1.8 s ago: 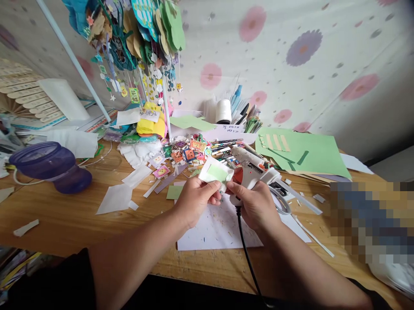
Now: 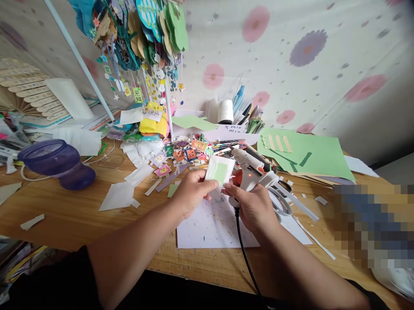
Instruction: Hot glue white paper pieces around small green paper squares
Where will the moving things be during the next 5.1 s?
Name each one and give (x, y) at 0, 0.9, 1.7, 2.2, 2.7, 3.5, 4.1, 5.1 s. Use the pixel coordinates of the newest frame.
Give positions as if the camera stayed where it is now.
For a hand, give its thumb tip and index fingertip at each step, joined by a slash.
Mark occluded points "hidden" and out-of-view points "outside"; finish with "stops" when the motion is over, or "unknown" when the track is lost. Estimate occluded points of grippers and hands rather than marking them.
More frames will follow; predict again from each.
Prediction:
small green square on white paper: (220, 171) (196, 152) (200, 156) (205, 161) (207, 163) (201, 160) (216, 171) (220, 171)
white hot glue gun: (251, 171) (244, 191) (243, 190) (252, 187) (255, 182) (261, 181) (261, 175) hidden
left hand: (220, 182)/(221, 180) (197, 163)/(199, 157) (201, 168)/(200, 171) (204, 173)/(200, 178) (205, 175)/(202, 179) (201, 170)/(204, 169) (222, 179)/(224, 175) (218, 183)/(215, 189)
right hand: (225, 183)/(231, 177) (226, 198)/(230, 202) (226, 196)/(227, 199) (232, 193)/(236, 198) (236, 191)/(238, 196) (241, 189)/(241, 190) (230, 185)/(241, 177) unknown

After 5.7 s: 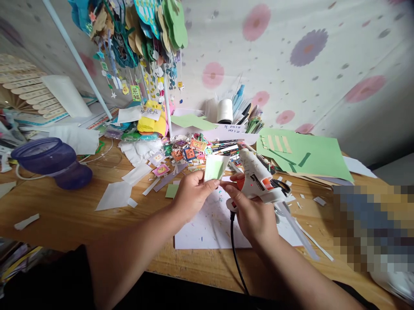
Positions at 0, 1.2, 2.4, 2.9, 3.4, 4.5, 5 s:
small green square on white paper: (215, 168) (226, 176) (224, 181) (221, 178) (226, 172) (207, 172) (208, 174)
white hot glue gun: (257, 177) hidden (267, 168) (261, 170) hidden (260, 193) (261, 194)
left hand: (222, 180)/(221, 179) (224, 190)/(222, 194) (220, 195)/(219, 199) (214, 186)/(215, 189) (219, 176)/(215, 181) (205, 168)/(205, 173) (205, 169)/(205, 173)

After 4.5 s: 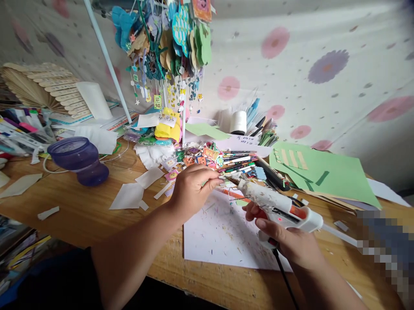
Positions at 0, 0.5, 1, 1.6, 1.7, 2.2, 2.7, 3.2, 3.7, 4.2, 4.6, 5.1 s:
white hot glue gun: (279, 209) (280, 210) (280, 207) (275, 205) (275, 205) (274, 204) (281, 202) (280, 201) (277, 202) (277, 202) (275, 202) (269, 208)
left hand: (222, 178)/(221, 183) (221, 179)/(221, 182) (219, 177)/(218, 185) (221, 182)/(219, 187) (221, 182)/(218, 187) (223, 181)/(218, 185) (218, 174)/(212, 182) stops
right hand: (255, 218)/(251, 216) (254, 216)/(251, 214) (254, 214)/(254, 212) (251, 213)/(254, 214) (251, 212)/(254, 214) (253, 212)/(254, 214) (256, 209)/(258, 213) (256, 207)/(258, 210) (254, 208)/(255, 212) (255, 208)/(256, 212) (254, 209)/(254, 211) (249, 215)/(248, 214)

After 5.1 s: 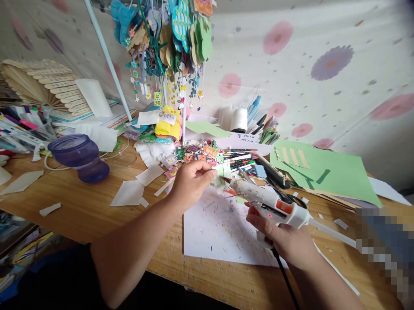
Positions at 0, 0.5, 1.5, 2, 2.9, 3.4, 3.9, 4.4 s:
small green square on white paper: (222, 172) (217, 170) (216, 169) (216, 170) (214, 169) (215, 170) (235, 189) (236, 189)
white hot glue gun: (268, 205) (259, 205) (261, 207) (257, 207) (265, 204) (286, 194) (280, 191) (279, 191)
left hand: (218, 171)/(210, 179) (213, 166)/(208, 175) (209, 164)/(205, 170) (209, 164)/(205, 171) (208, 164)/(202, 169) (210, 161)/(206, 166) (230, 178)/(223, 184) (230, 179)/(221, 185)
right hand: (248, 212)/(247, 211) (246, 212)/(248, 219) (246, 215)/(250, 222) (244, 214)/(247, 219) (247, 209)/(253, 216) (260, 200)/(259, 197) (248, 198)/(251, 192) (245, 200)/(248, 195)

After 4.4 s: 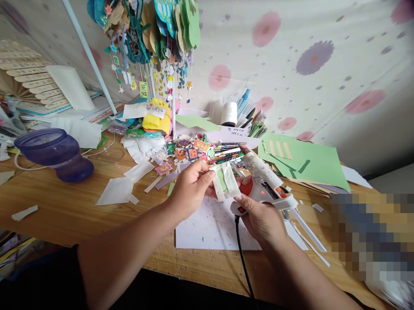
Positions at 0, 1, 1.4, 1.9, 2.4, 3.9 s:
small green square on white paper: (225, 181) (225, 182) (225, 182) (237, 172) (235, 171) (231, 173)
white hot glue gun: (265, 181) (264, 181) (263, 181) (278, 179) (275, 182) (269, 183)
left hand: (220, 171)/(211, 178) (222, 174)/(213, 180) (222, 176)/(215, 182) (228, 193)/(226, 184) (225, 187)/(230, 190) (225, 180)/(217, 179)

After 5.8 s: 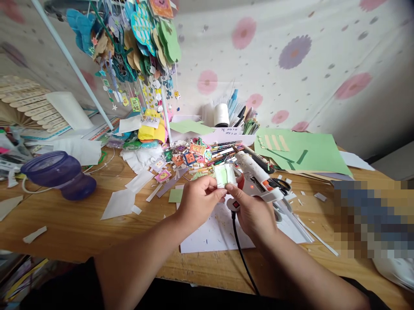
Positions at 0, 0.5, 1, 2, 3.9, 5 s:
small green square on white paper: (224, 175) (221, 174) (220, 175) (213, 189) (219, 191) (219, 193)
left hand: (226, 189)/(219, 193) (224, 184)/(215, 192) (224, 184)/(215, 193) (223, 189)/(223, 190) (230, 198)/(227, 192) (227, 188)/(219, 191)
right hand: (228, 184)/(233, 188) (227, 185)/(232, 183) (228, 184)/(233, 184) (224, 189)/(229, 184) (227, 188)/(229, 186) (229, 182)/(232, 179)

